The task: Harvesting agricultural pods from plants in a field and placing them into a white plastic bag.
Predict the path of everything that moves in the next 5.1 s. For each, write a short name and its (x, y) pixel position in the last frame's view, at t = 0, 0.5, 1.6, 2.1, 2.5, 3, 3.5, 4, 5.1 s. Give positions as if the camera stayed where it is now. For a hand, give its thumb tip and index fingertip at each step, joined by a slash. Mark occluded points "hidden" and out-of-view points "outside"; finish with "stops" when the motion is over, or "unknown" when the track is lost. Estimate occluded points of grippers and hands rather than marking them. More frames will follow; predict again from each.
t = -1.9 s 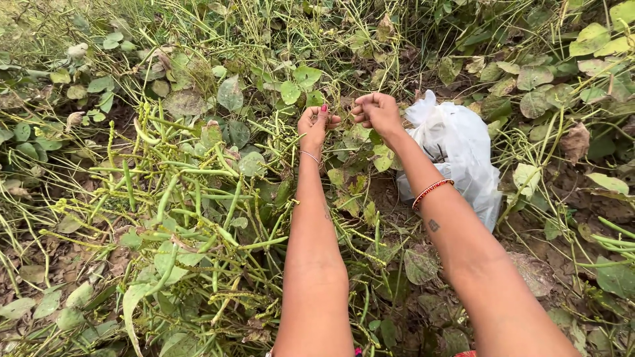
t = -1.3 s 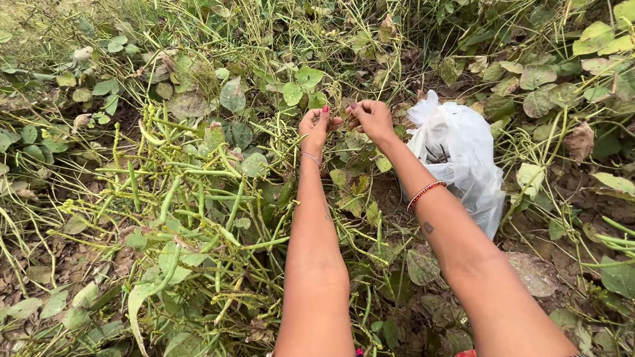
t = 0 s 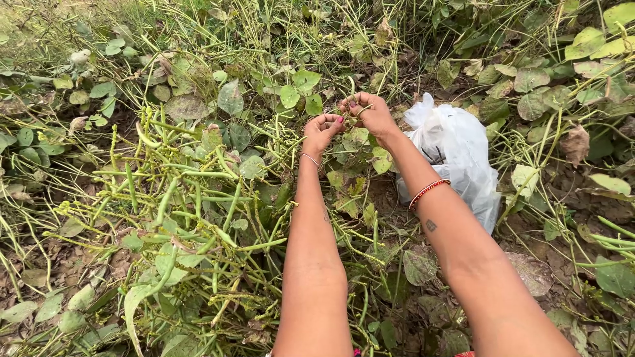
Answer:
left hand: (342, 119)/(342, 118) (349, 112)/(345, 102) (352, 114)/(349, 109) (353, 114)/(350, 108) (347, 109)/(348, 109) (355, 118)/(354, 111) (357, 120)/(352, 114) (356, 121)/(353, 112) (348, 125)/(345, 120)
right hand: (349, 105)/(345, 105) (352, 103)/(351, 104) (356, 115)/(354, 110) (358, 115)/(357, 110) (354, 111)/(355, 109) (360, 106)/(361, 108) (361, 106)/(361, 107) (360, 107)/(361, 109) (363, 111)/(361, 105)

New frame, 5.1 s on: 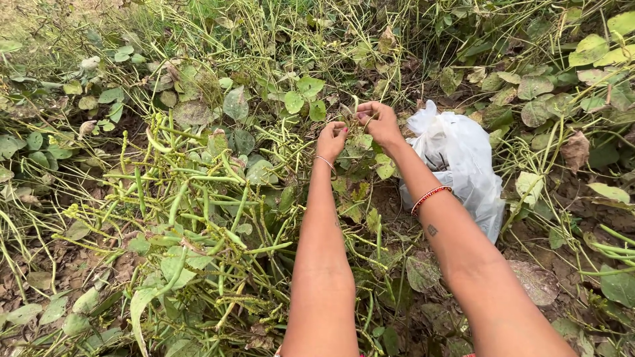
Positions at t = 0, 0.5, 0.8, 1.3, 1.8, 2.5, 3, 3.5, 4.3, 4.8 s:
pale curved bean pod: (358, 111) (373, 113) hidden hidden hidden hidden hidden hidden hidden hidden
left hand: (345, 130)/(342, 125) (345, 145)/(343, 134) (333, 131)/(332, 131) (333, 130)/(338, 132) (335, 126)/(337, 133) (341, 129)/(340, 135) (340, 126)/(341, 132) (340, 124)/(341, 131) (339, 123)/(340, 129) (344, 117)/(337, 119)
right hand: (359, 116)/(357, 111) (381, 97)/(369, 105) (396, 131)/(385, 123) (344, 125)/(347, 122) (364, 121)/(362, 117) (356, 123)/(353, 126) (354, 129)/(354, 127) (351, 124)/(355, 126) (354, 123)/(356, 125) (352, 118)/(349, 103)

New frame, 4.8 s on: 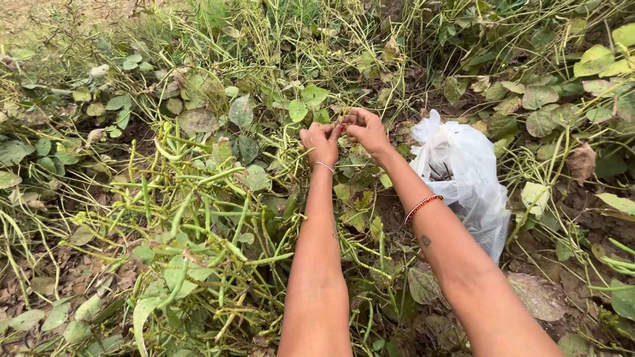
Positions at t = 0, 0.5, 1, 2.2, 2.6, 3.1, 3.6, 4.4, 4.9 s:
thin pale bean pod: (339, 121) (336, 101) (344, 100) (355, 110) (362, 112) (341, 111) (361, 116) (347, 124) hidden
left hand: (340, 126)/(333, 128) (337, 107)/(339, 104) (345, 104)/(347, 107) (348, 120)/(351, 115) (356, 122)/(360, 120) (354, 114)/(354, 113) (355, 120)/(357, 120) (343, 114)/(345, 114) (321, 128)/(318, 124)
right hand: (348, 127)/(345, 112) (346, 117)/(344, 112) (347, 106)/(344, 102) (366, 102)/(361, 98) (374, 98)/(368, 94) (358, 115)/(357, 112) (373, 105)/(368, 106) (339, 140)/(339, 128) (357, 140)/(350, 144)

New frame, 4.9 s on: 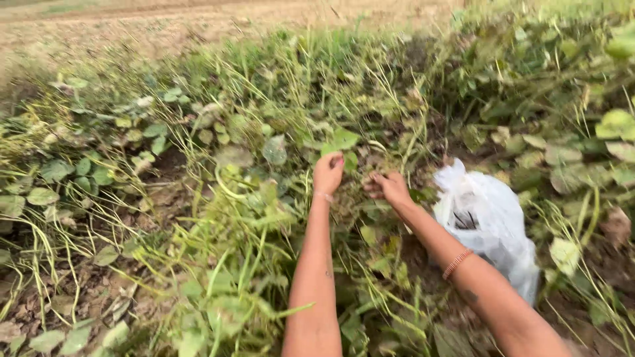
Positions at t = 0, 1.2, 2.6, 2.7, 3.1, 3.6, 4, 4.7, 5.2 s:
bunch of green bean stalks: (220, 268) (220, 268) (234, 236) (206, 266) (217, 263) (218, 121) stops
left hand: (343, 160)/(340, 156) (367, 148)/(366, 148) unknown
right hand: (375, 173)/(369, 176) (387, 134)/(380, 137) (388, 238)/(357, 227) (388, 240)/(355, 235) (374, 242)/(357, 235) (355, 206)/(352, 204) (359, 231)/(355, 229) (359, 61)/(351, 67) (337, 46)/(335, 45)

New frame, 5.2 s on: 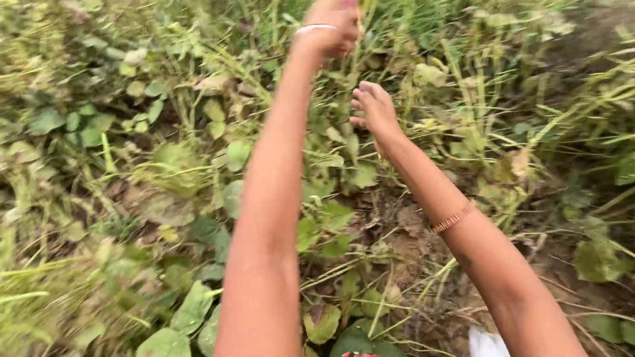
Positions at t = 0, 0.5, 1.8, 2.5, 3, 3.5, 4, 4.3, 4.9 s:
white plastic bag: (488, 345) (488, 345) (488, 345) (599, 353) (460, 239) (462, 244) (423, 272) (394, 296) (394, 296)
left hand: (359, 16)/(358, 18) (272, 115)/(279, 131) (313, 118)/(317, 124) (306, 122)/(309, 123) (310, 129)/(312, 133) (311, 134)/(314, 138) (325, 134)/(328, 134) (333, 140)/(337, 145) (342, 143)/(350, 145)
right hand: (360, 90)/(363, 82) (352, 111)/(354, 113) (452, 274)/(465, 256) outside (512, 202)/(577, 178) (452, 244)/(454, 244) (389, 239)/(398, 239) (394, 127)/(389, 130) (371, 152)/(368, 148)

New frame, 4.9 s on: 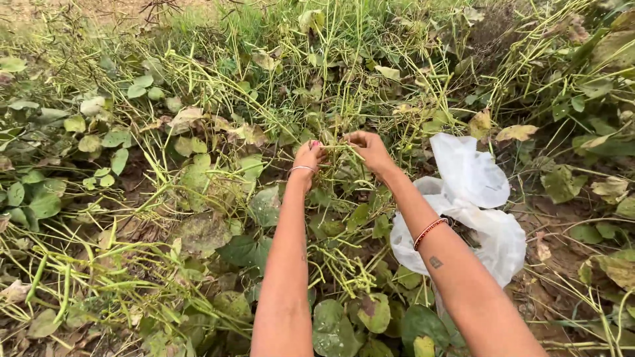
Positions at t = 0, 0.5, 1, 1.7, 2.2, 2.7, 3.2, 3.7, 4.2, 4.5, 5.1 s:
white plastic bag: (461, 218) (461, 218) (461, 218) (461, 218) (461, 218) (461, 218) (461, 218) (461, 218) (458, 217) (453, 218) (449, 219)
handful of dark bean pods: hidden hidden hidden hidden hidden (321, 149) (328, 146) (296, 123) (457, 216) (427, 202) (435, 214)
left hand: (317, 142)/(323, 143) (319, 144)/(324, 151) (311, 139)/(317, 142) (322, 143)/(325, 146) (305, 139)/(310, 142) (321, 142)/(325, 145) (327, 142)/(328, 145) (295, 116)/(298, 118) (448, 207)/(454, 199) (432, 192)/(431, 194) (435, 219)/(433, 210)
right hand: (348, 142)/(344, 139) (355, 152)/(351, 145) (358, 160)/(347, 157) (348, 154)/(347, 157) (335, 142)/(322, 136) (326, 141)/(332, 139) (339, 139)/(340, 147) (388, 186)/(390, 190) (443, 153)/(443, 159) (433, 183)/(435, 197) (453, 191)/(450, 192)

